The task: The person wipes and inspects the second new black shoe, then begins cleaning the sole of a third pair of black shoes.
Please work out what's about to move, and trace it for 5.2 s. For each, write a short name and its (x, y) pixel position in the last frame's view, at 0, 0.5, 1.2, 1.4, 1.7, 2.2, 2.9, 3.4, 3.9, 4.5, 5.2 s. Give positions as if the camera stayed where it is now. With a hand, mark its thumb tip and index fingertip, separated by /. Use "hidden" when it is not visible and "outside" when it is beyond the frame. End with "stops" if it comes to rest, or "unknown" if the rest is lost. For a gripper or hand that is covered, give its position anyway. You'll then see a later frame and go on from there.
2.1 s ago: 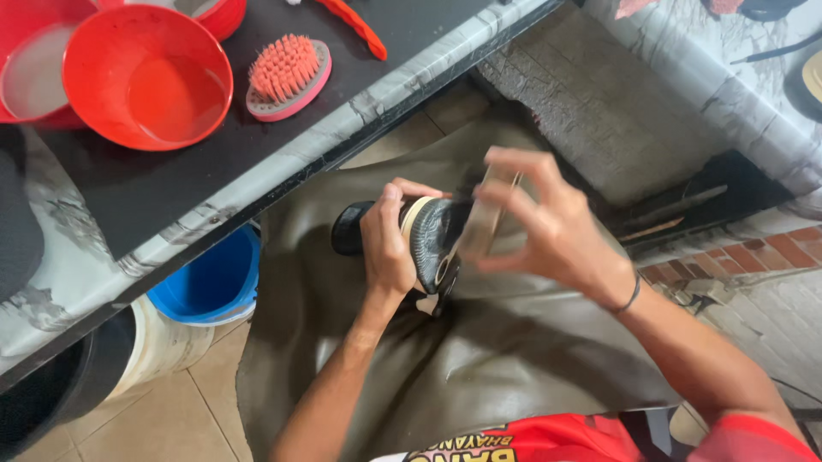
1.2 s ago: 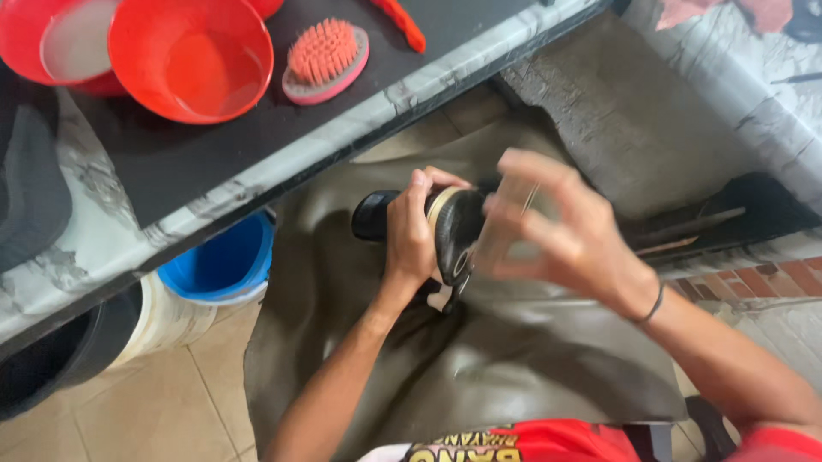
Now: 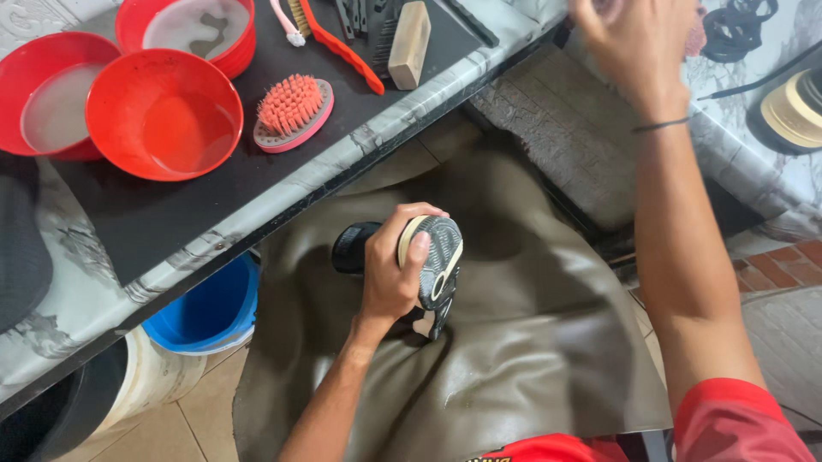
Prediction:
black sneaker with cream trim: (430, 267) (413, 289) (444, 356) (433, 364) (432, 329) (448, 335) (447, 350) (438, 330) (424, 322) (436, 354) (437, 340)
pink cloth: (656, 27) (679, 11) (403, 265) (470, 257) (468, 299) (473, 272) (418, 248) (493, 277) (471, 280) (405, 272) (403, 273)
left hand: (422, 239)/(441, 226) (356, 209)/(389, 208) (378, 200)/(460, 215) (377, 203)/(467, 226) (375, 205)/(453, 224) (382, 219)/(461, 243) (385, 232)/(437, 267) (381, 203)/(460, 229) (394, 205)/(468, 230) (375, 219)/(447, 207) (367, 210)/(431, 201)

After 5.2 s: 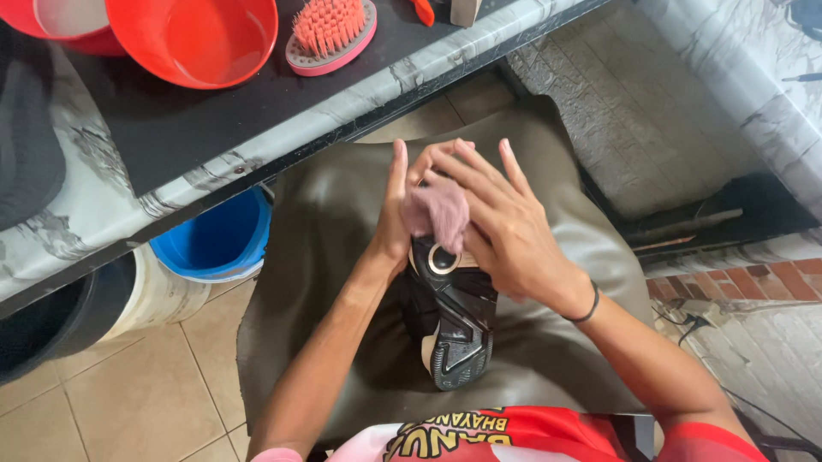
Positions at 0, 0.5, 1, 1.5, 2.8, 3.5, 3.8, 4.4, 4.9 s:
black sneaker with cream trim: (452, 293) (441, 267) (444, 278) (447, 273) (457, 282) (435, 218) (459, 206) (425, 278) (420, 325)
pink cloth: (437, 213) (479, 299) (460, 254) (532, 283) (435, 177) (527, 211) (507, 232) (440, 170) (415, 220)
left hand: (402, 146)/(469, 149) (388, 146)/(460, 157) (397, 147)/(471, 160) (393, 146)/(464, 161) (395, 149)/(463, 155) (355, 156)/(360, 102) (331, 311)/(342, 228) (371, 171)/(441, 184) (362, 186)/(406, 186)
right hand: (453, 226)/(428, 188) (505, 322)/(494, 316) (463, 249)/(461, 238) (554, 276)/(528, 264) (462, 192)/(442, 149) (558, 181)/(516, 186) (545, 129)/(509, 132) (454, 155)/(413, 175) (427, 314)/(389, 268)

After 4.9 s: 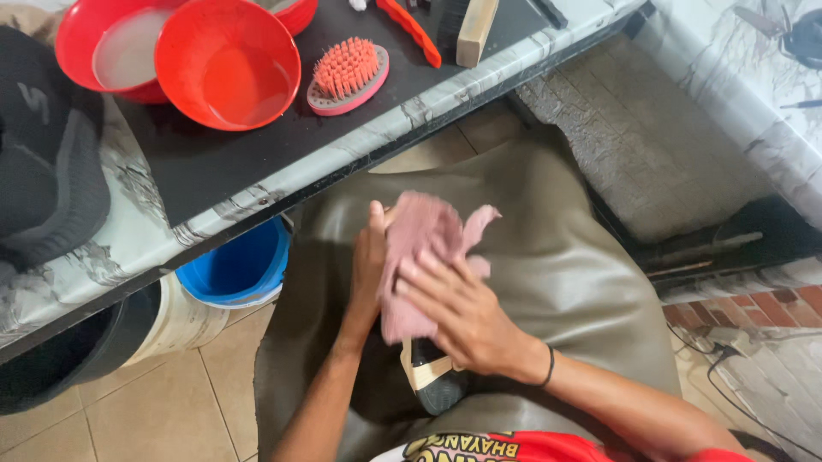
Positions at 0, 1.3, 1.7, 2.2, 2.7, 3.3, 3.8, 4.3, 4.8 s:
black sneaker with cream trim: (428, 353) (422, 333) (424, 314) (423, 345) (416, 302) (435, 305) (429, 311) (431, 308) (436, 305)
pink cloth: (421, 250) (422, 272) (504, 250) (409, 282) (516, 231) (517, 276) (511, 340) stops
small metal snips: (763, 23) (763, 23) (763, 23) (763, 23) (763, 23) (763, 23) (763, 23) (603, 154) (455, 276)
left hand: (371, 219)/(413, 218) (362, 222)/(414, 228) (360, 224)/(415, 232) (406, 238)/(423, 228) (359, 215)/(414, 223) (385, 210)/(446, 229) (379, 212)/(431, 229) (384, 210)/(431, 227) (390, 211)/(437, 219)
right hand: (433, 342)/(397, 297) (456, 311)/(437, 281) (568, 213)/(537, 209) (447, 318)/(417, 288) (545, 211)/(544, 224) (521, 281)/(506, 274) (765, 13)/(777, 6) unknown

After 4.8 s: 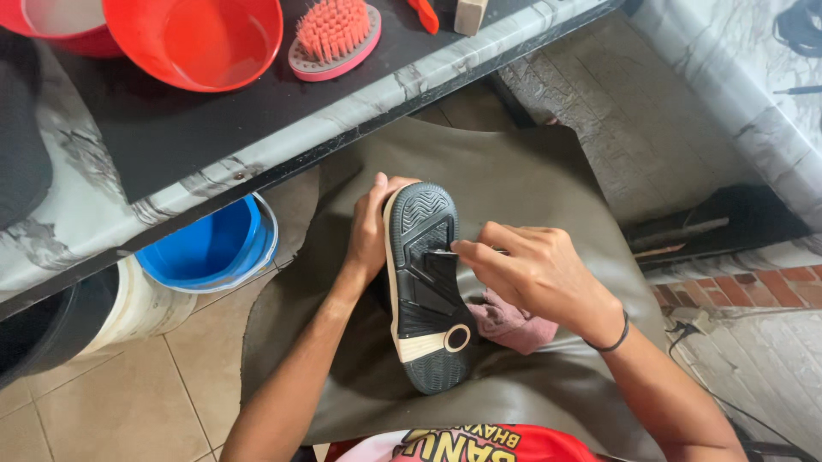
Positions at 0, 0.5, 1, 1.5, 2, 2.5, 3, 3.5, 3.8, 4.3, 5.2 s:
small metal snips: (450, 254) (445, 244) (452, 254) (471, 244) (485, 264) (464, 284) (439, 287) (468, 305) (424, 275) (468, 274) (441, 236)
right hand: (474, 262)/(467, 263) (461, 256)/(451, 253) (476, 267)/(465, 269) (495, 262)/(487, 265) (502, 284)/(500, 291) (458, 294)/(445, 281) (463, 312)/(447, 306) (486, 327)/(470, 309) (452, 302)/(430, 280) (485, 304)/(468, 291) (477, 261)/(455, 256)

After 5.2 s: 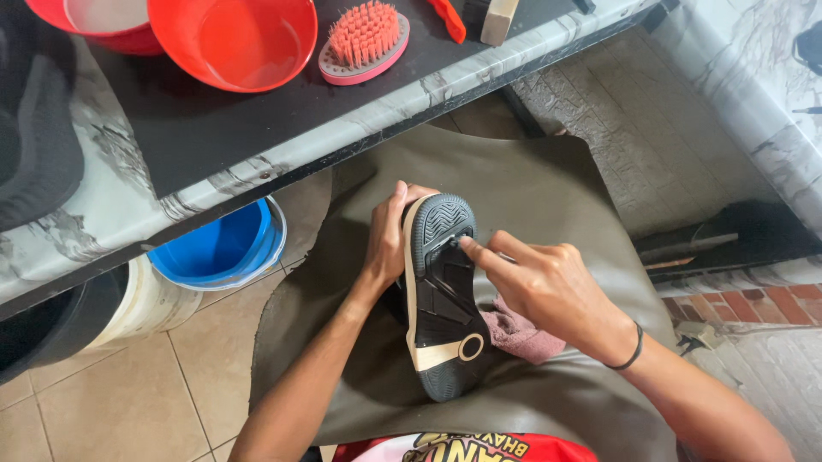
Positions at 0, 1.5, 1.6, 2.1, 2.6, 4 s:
small metal snips: (460, 243) (492, 232) (487, 229) (447, 256) (494, 230) (484, 239)
right hand: (495, 269)/(472, 262) (510, 255)/(496, 252) (505, 252)/(492, 250) (470, 278)/(454, 277) (513, 254)/(499, 253) (502, 263)/(488, 264)

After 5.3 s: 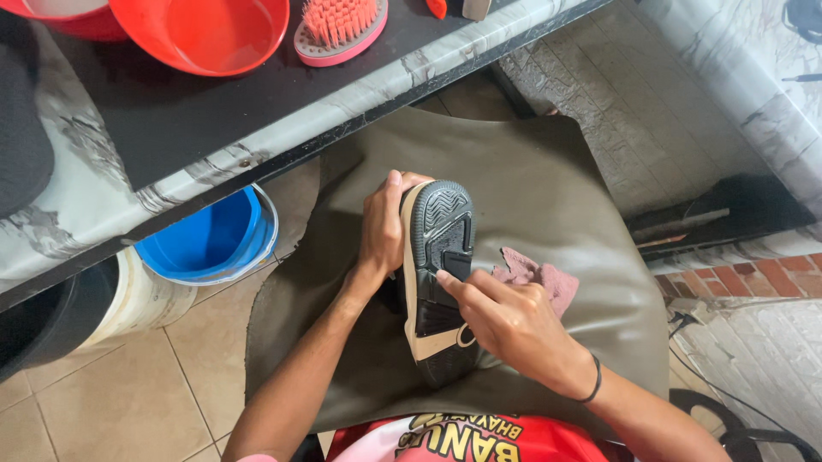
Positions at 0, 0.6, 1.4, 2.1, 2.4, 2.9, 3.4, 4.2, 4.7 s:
small metal snips: (438, 275) (438, 272) (449, 299) (475, 310) (464, 311) (466, 290) (437, 269) (481, 304) (528, 233)
right hand: (469, 300)/(447, 288) (465, 300)/(445, 281) (475, 324)/(454, 309) (501, 331)/(485, 330) (491, 330)/(471, 326) (489, 309)/(470, 304) (462, 288)/(438, 280) (501, 331)/(487, 316) (527, 253)/(529, 230)

